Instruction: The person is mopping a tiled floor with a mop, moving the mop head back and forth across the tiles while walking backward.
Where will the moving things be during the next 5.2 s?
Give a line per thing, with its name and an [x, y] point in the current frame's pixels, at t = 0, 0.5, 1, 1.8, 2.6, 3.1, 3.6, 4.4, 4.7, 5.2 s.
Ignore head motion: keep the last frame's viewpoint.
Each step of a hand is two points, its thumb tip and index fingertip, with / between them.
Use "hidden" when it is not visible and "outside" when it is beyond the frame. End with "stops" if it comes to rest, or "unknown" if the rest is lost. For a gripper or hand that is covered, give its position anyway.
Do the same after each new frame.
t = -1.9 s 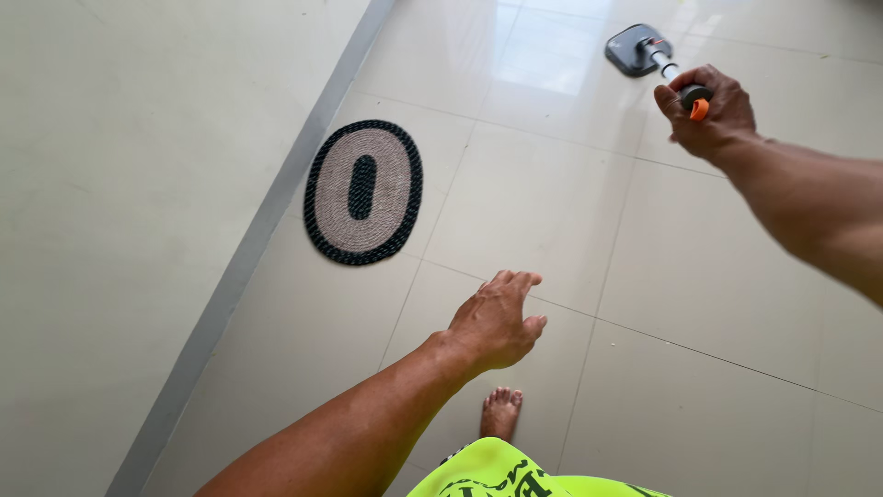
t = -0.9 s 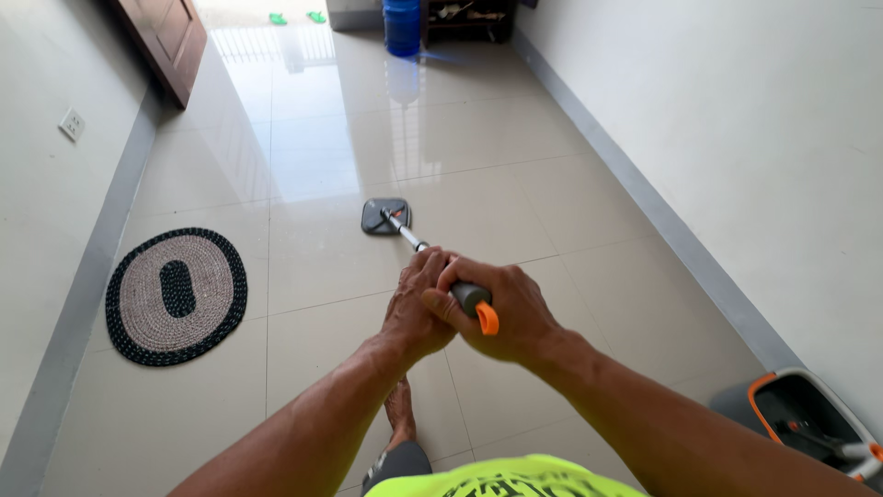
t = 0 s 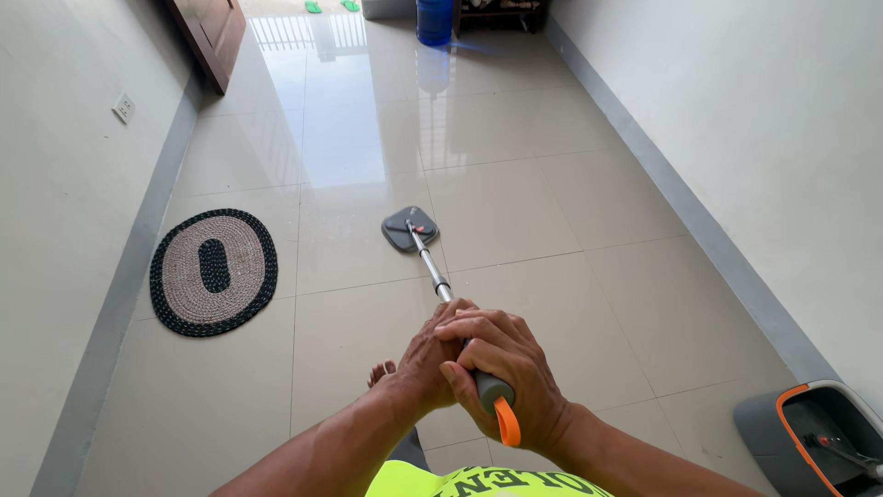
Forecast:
flat mop with gray head, metal pole and orange loop: [440, 283] [393, 163] [391, 111] [371, 190] [459, 383] [445, 320] [379, 179] [387, 83] [377, 84] [374, 183]
left hand: [491, 375]/[494, 336] [404, 242]/[408, 206] [384, 204]/[384, 163] [397, 290]/[365, 235] [521, 455]/[511, 418] [508, 407]/[504, 371] [417, 258]/[420, 227] [363, 234]/[360, 204] [363, 227]/[355, 206] [401, 257]/[392, 215]
right hand: [445, 372]/[463, 371] [402, 231]/[408, 222] [401, 136]/[406, 133] [380, 225]/[392, 222] outside/[510, 485] [460, 416]/[477, 411] [374, 235]/[385, 229] [391, 99]/[402, 99] [383, 101]/[391, 101] [381, 232]/[390, 223]

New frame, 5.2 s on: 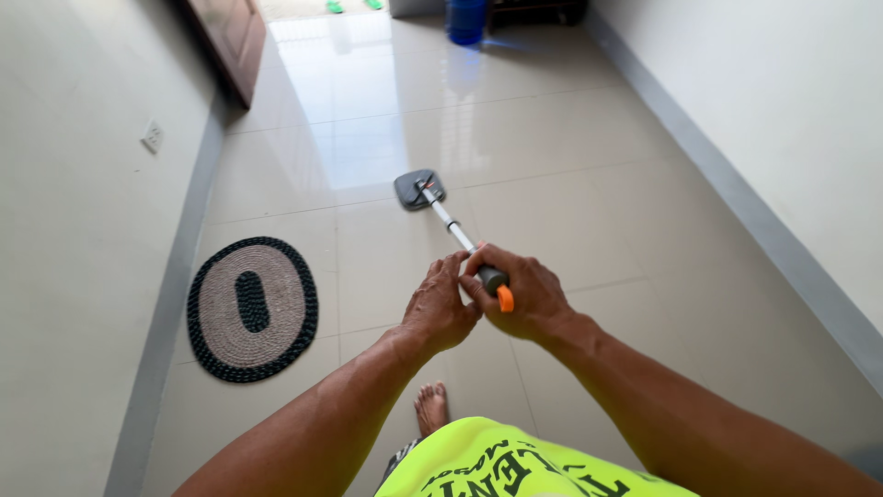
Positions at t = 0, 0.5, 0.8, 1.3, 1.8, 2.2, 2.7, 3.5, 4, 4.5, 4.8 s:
flat mop with gray head, metal pole and orange loop: [454, 228] [512, 390] [520, 400] [423, 277] [404, 176] [418, 115] [392, 144] [433, 354] [443, 334] [385, 195] [378, 154]
left hand: [479, 305]/[465, 255] [582, 454]/[566, 419] [600, 470]/[593, 444] [473, 368]/[480, 342] [409, 302]/[409, 257] [386, 300]/[385, 265] [396, 289]/[388, 259] [501, 416]/[497, 390] [528, 407]/[518, 391] [430, 254]/[438, 240] [394, 251]/[392, 210]
right hand: [463, 283]/[471, 272] outside outside [430, 373]/[452, 379] [423, 223]/[430, 213] [416, 129]/[430, 128] [400, 170]/[410, 170] [449, 475]/[474, 458] [463, 426]/[488, 440] [396, 247]/[412, 255] [398, 199]/[407, 199]

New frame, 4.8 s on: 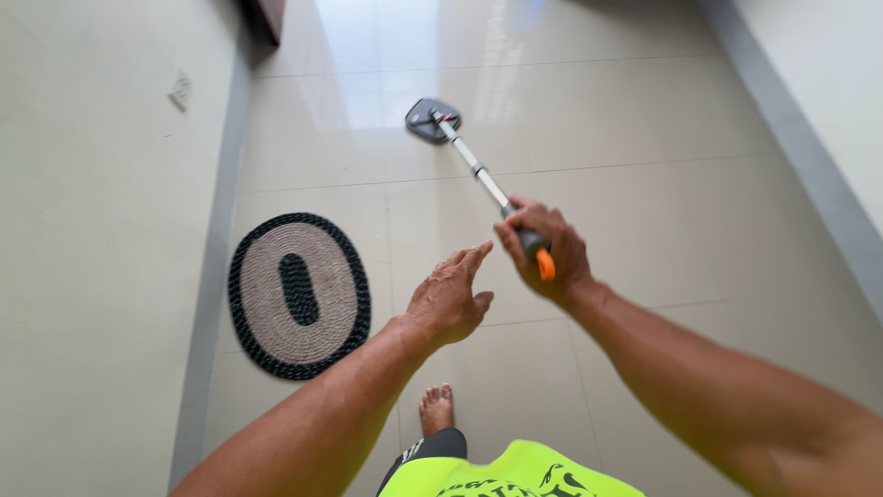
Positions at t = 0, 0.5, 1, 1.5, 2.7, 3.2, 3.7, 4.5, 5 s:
flat mop with gray head, metal pole and orange loop: [480, 171] [477, 101] [479, 211] [533, 434] [488, 381] [460, 150] [475, 78] [480, 316] outside
left hand: [488, 297]/[486, 240] [459, 317]/[451, 278] [500, 330]/[469, 269] [569, 489]/[569, 450] [539, 481]/[551, 457] [468, 288]/[458, 235] [455, 299]/[441, 262] [503, 404]/[499, 329] outside
right hand: [499, 232]/[509, 232] [480, 131]/[492, 135] [488, 258]/[498, 258] outside outside [473, 205]/[484, 201] [474, 101]/[486, 102] [485, 434]/[500, 408] outside

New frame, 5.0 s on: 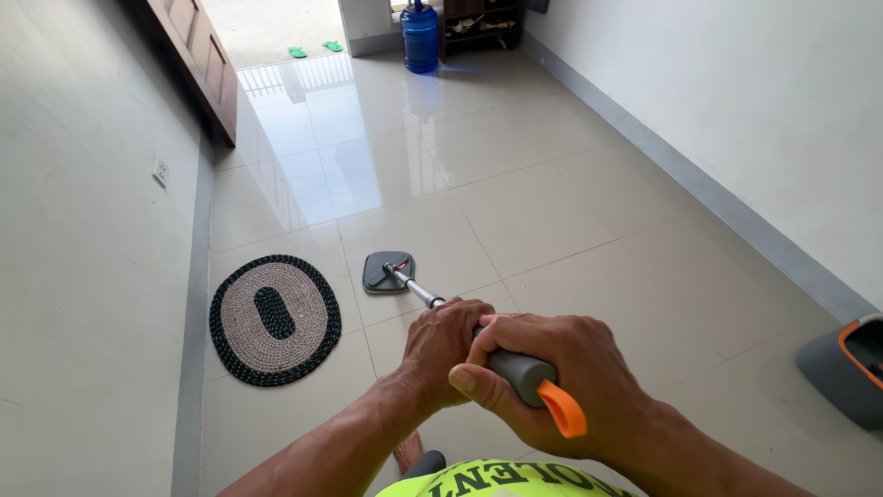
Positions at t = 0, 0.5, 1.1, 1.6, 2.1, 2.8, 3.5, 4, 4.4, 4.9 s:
flat mop with gray head, metal pole and orange loop: [433, 301] [423, 288] [356, 190] [347, 117] [370, 100] [409, 265] [404, 377] [384, 250] [369, 171] [363, 122]
left hand: [498, 368]/[489, 341] [498, 352]/[488, 337] [385, 253]/[387, 211] [359, 184]/[356, 146] [390, 196]/[365, 163] [449, 307]/[439, 267] [489, 450]/[474, 436] [435, 307]/[430, 301] [399, 242]/[387, 202] [374, 230]/[362, 199]
right hand: [457, 383]/[482, 372] [455, 350]/[471, 358] [367, 241]/[374, 239] [359, 149]/[360, 137] [369, 107]/[379, 112] [411, 310]/[423, 305] outside [403, 306]/[416, 308] [385, 213]/[394, 211] [370, 144]/[373, 137]

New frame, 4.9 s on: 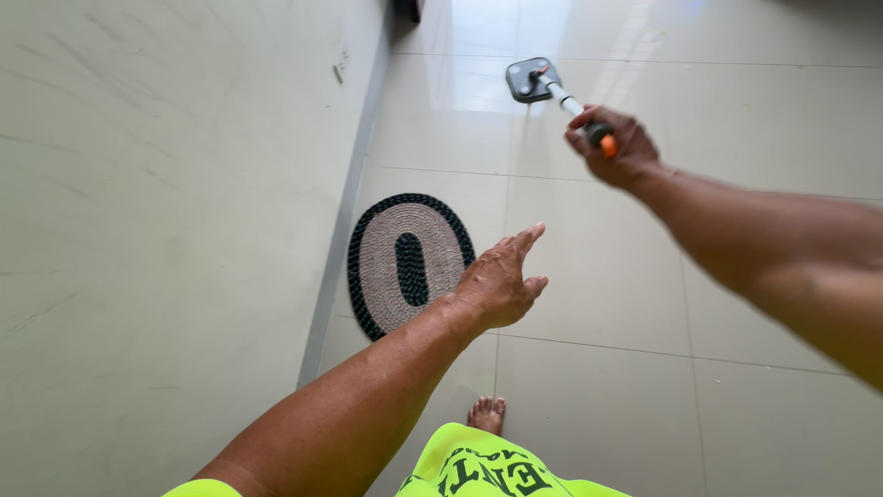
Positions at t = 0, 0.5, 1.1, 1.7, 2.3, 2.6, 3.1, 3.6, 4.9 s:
flat mop with gray head, metal pole and orange loop: [567, 102] [568, 120] [555, 449] outside [510, 362] [502, 247] [544, 113] [547, 185] outside
left hand: [542, 283]/[537, 227] [542, 294]/[519, 247] outside/[578, 421] outside [551, 456]/[546, 445] [517, 313]/[521, 257] [505, 312]/[495, 254] [528, 335]/[500, 274] outside
right hand: [567, 136]/[573, 125] [573, 135]/[583, 132] outside outside outside [505, 312]/[512, 324] [529, 133]/[545, 131] [538, 208]/[549, 213] outside

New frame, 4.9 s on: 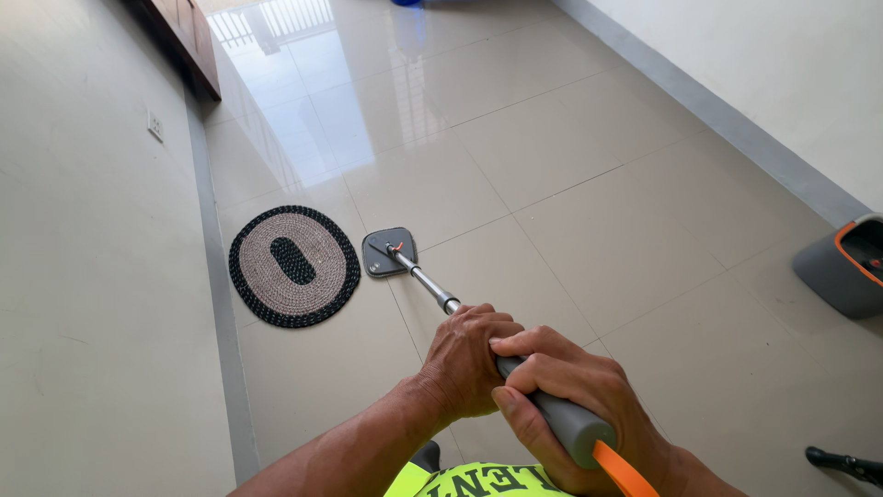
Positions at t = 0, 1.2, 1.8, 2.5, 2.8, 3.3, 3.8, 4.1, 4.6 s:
flat mop with gray head, metal pole and orange loop: [450, 304] [326, 64] [323, 91] [387, 318] [384, 360] [358, 228] [351, 119] [354, 71] [354, 64]
left hand: [526, 370]/[513, 364] [363, 204]/[343, 168] [364, 174]/[333, 148] [463, 381]/[461, 362] [500, 429]/[475, 414] [455, 284]/[444, 271] [380, 209]/[370, 168] [376, 223]/[369, 195] [383, 218]/[368, 193]
right hand: [500, 397]/[514, 395] [337, 86]/[343, 82] [345, 141]/[348, 130] [419, 432]/[445, 412] [423, 483]/[459, 474] [407, 258]/[413, 278] [385, 135]/[391, 145] [375, 80]/[380, 83] [367, 75]/[373, 80]

